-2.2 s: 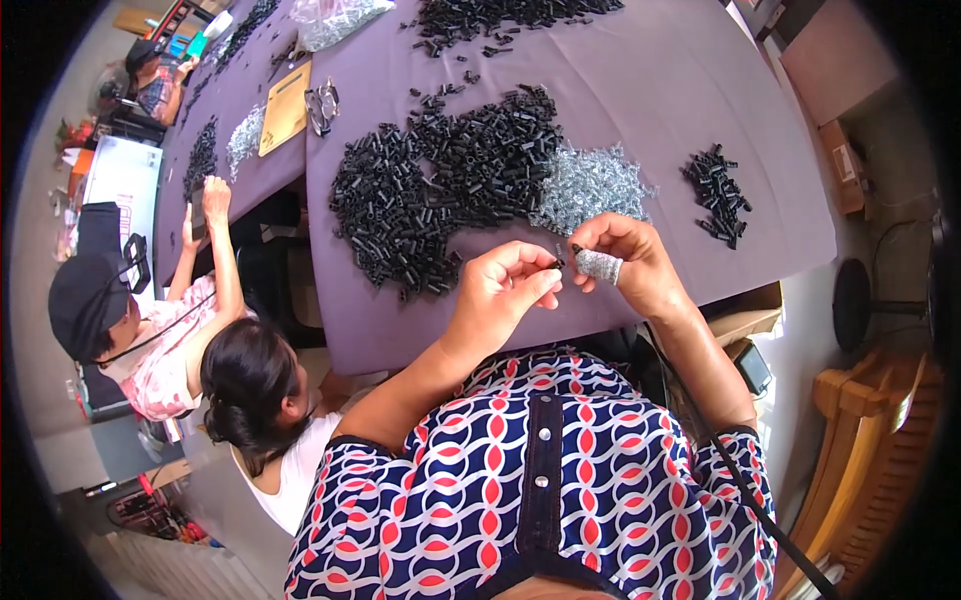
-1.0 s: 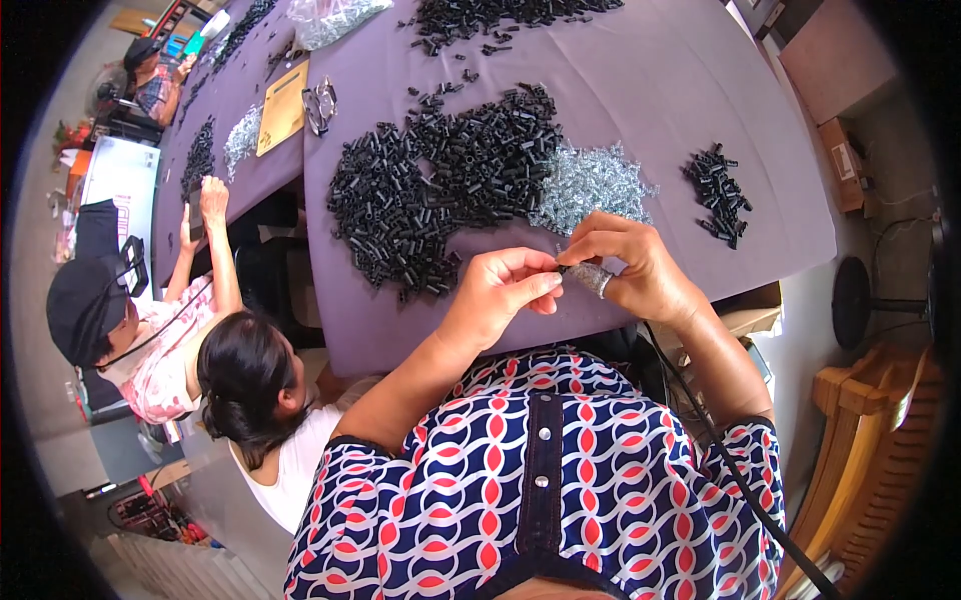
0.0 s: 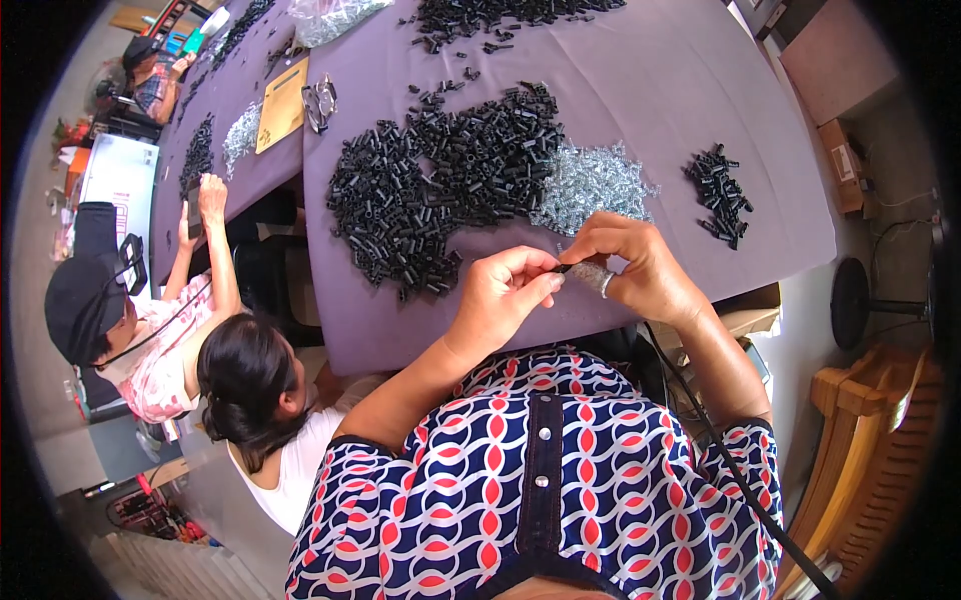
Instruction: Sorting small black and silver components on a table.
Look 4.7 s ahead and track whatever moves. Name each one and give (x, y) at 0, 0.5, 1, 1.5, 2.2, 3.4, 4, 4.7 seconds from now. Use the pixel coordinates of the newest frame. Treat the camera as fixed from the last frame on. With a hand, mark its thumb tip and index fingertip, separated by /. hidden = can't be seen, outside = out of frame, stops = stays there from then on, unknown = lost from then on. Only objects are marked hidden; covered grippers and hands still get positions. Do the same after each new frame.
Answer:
small black plastic clip: (562, 268) (558, 277) (563, 265) (566, 265) (570, 277) (681, 196) stops
left hand: (555, 279)/(557, 269) (555, 283)/(558, 275) (556, 277)/(556, 273) (560, 280)/(559, 276) (561, 282)/(568, 281) (505, 219)/(504, 210) (512, 220)/(507, 215) (536, 254)/(544, 240)
right hand: (615, 283)/(572, 263) (597, 284)/(565, 270) (581, 289)/(561, 226) (570, 294)/(560, 248) (562, 301)/(562, 261) (577, 268)/(563, 251) (581, 249)/(574, 238) (584, 264)/(576, 251)

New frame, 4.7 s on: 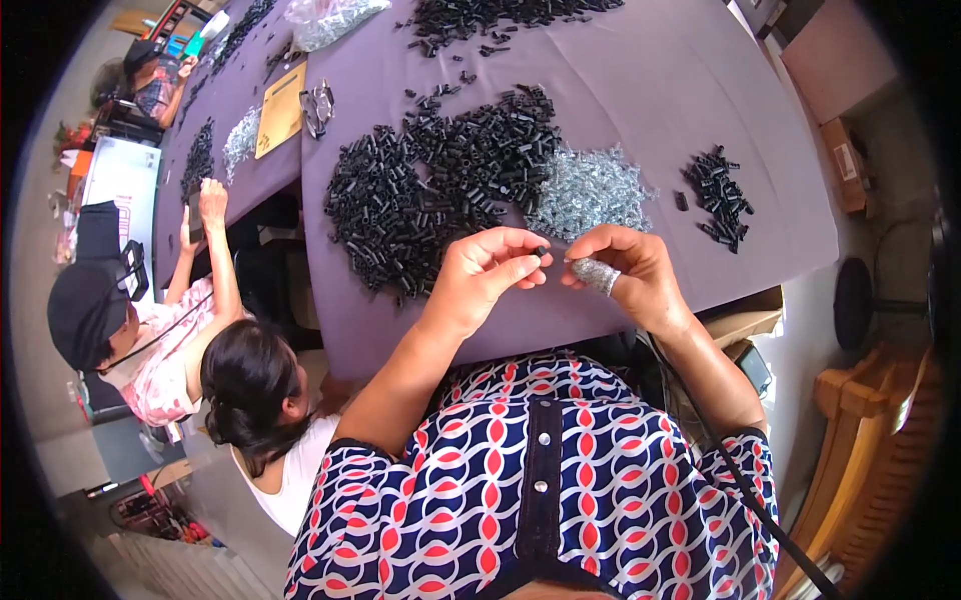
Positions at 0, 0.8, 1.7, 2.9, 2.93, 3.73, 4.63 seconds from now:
small black plastic clip: (539, 250) (552, 270) (542, 253) (562, 266) (562, 266) (560, 272) (518, 253)
left hand: (532, 261)/(541, 245) (549, 278)/(556, 259) (532, 254)/(540, 240) (548, 268)/(557, 258) (548, 268)/(558, 257) (558, 279)/(563, 267) (511, 261)/(523, 260)

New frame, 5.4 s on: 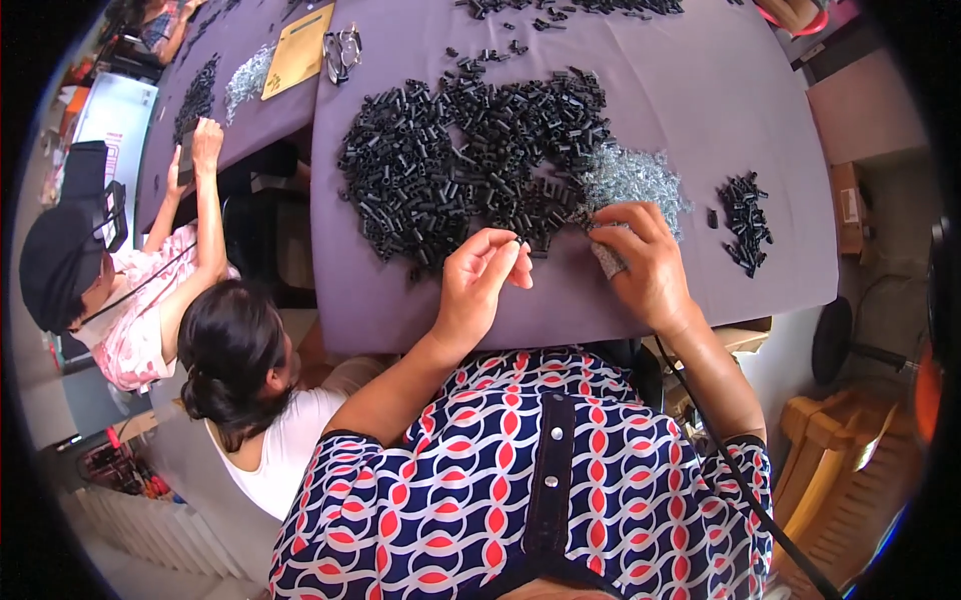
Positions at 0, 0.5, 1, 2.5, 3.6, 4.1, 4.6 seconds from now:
small black plastic clip: (520, 240) (519, 239) (522, 237) (515, 236) (578, 268) (579, 279) (584, 291)
left hand: (510, 245)/(522, 244) (509, 242)/(521, 241) (514, 243)/(524, 240) (505, 242)/(517, 237) (567, 274)/(571, 273) (568, 275)/(574, 280) (572, 280)/(577, 296)
right hand: (612, 262)/(599, 235) (551, 178)/(548, 172) (542, 183)/(544, 179) (555, 227)/(543, 212) (602, 273)/(591, 260) (624, 287)/(593, 270) (629, 299)/(595, 287)

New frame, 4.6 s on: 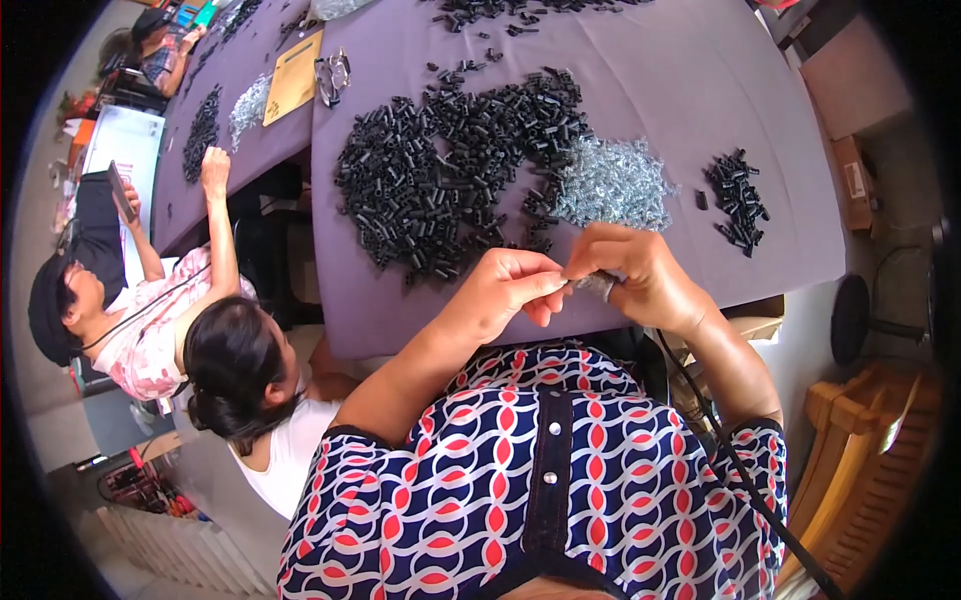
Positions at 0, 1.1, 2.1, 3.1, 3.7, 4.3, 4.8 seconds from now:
small black plastic clip: (571, 282) (576, 267) (631, 245) hidden hidden hidden hidden
left hand: (558, 272)/(566, 288) (560, 266)/(572, 269) (547, 239)/(548, 225) (495, 227)/(493, 216) (496, 231)/(498, 220) (504, 232)/(505, 221) (505, 232)/(508, 218)
right hand: (618, 287)/(579, 277) (568, 288)/(567, 243) (619, 248)/(626, 204) (690, 215)/(685, 198) (593, 264)/(573, 224) (605, 284)/(573, 246) (610, 281)/(579, 246)

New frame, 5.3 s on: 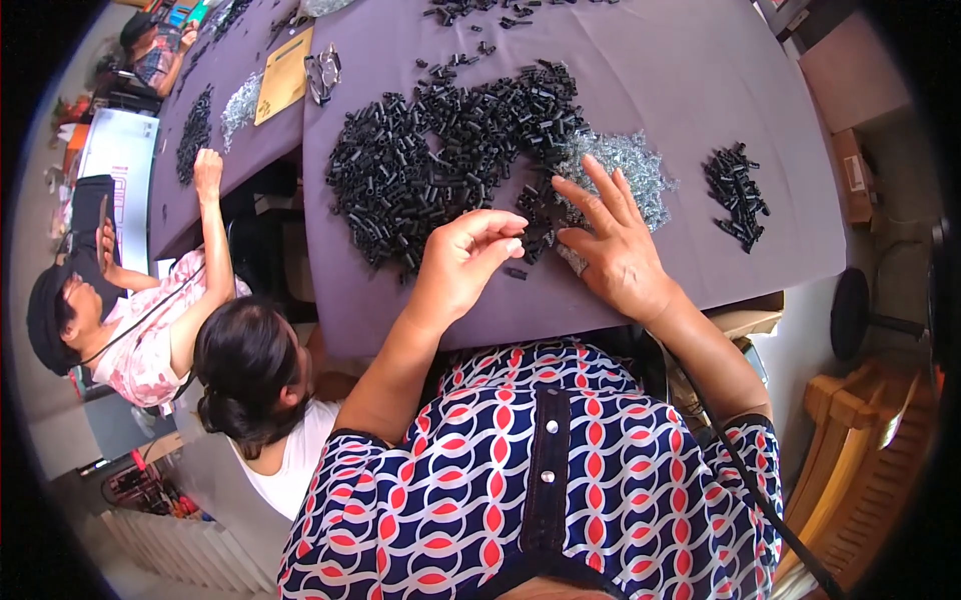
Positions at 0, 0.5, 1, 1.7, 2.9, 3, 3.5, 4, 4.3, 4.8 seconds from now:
small black plastic clip: (520, 237) (520, 236) (512, 226) (558, 252) (552, 253) (558, 254) (562, 259) (559, 256) (545, 267) (493, 211)
left hand: (512, 242)/(521, 223) (509, 232)/(520, 225) (503, 222)/(515, 216) (545, 248)/(556, 240) (541, 249)/(546, 235) (544, 250)/(549, 239) (554, 264)/(559, 247) (551, 263)/(555, 256) (537, 259)/(545, 252) (485, 219)/(491, 207)
right hand: (595, 259)/(569, 239) (593, 251)/(572, 235) (593, 257)/(584, 239) (571, 257)/(571, 239) (580, 264)/(577, 249) (578, 264)/(577, 249) (576, 267)/(576, 254) (581, 272)/(567, 248) (582, 295)/(543, 245) (609, 245)/(593, 224)

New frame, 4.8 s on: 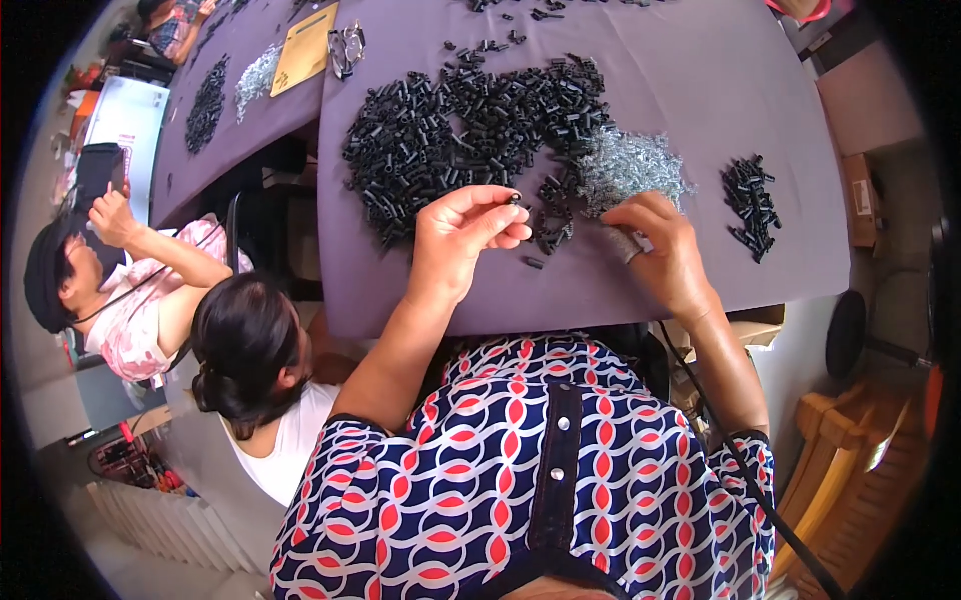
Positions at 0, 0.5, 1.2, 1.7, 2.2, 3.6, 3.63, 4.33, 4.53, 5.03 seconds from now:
small black plastic clip: (514, 199) (510, 202) (497, 195) (546, 229) (567, 242) (571, 245) (571, 245) (573, 251) (575, 265) (582, 260)
left hand: (505, 207)/(511, 196) (501, 211)/(506, 198) (492, 204)/(494, 192) (538, 237)/(542, 224) (557, 248)/(562, 238) (557, 249)/(562, 244) (557, 249)/(562, 244) (564, 258)/(569, 251) (559, 264)/(569, 262) (567, 262)/(573, 262)
right hand: (625, 243)/(612, 221) (598, 260)/(575, 240) (536, 214)/(535, 211) (577, 236)/(578, 221) (589, 248)/(586, 234) (595, 251)/(588, 237) (595, 250)/(586, 237) (606, 269)/(587, 249) (612, 273)/(589, 257) (620, 276)/(578, 226)

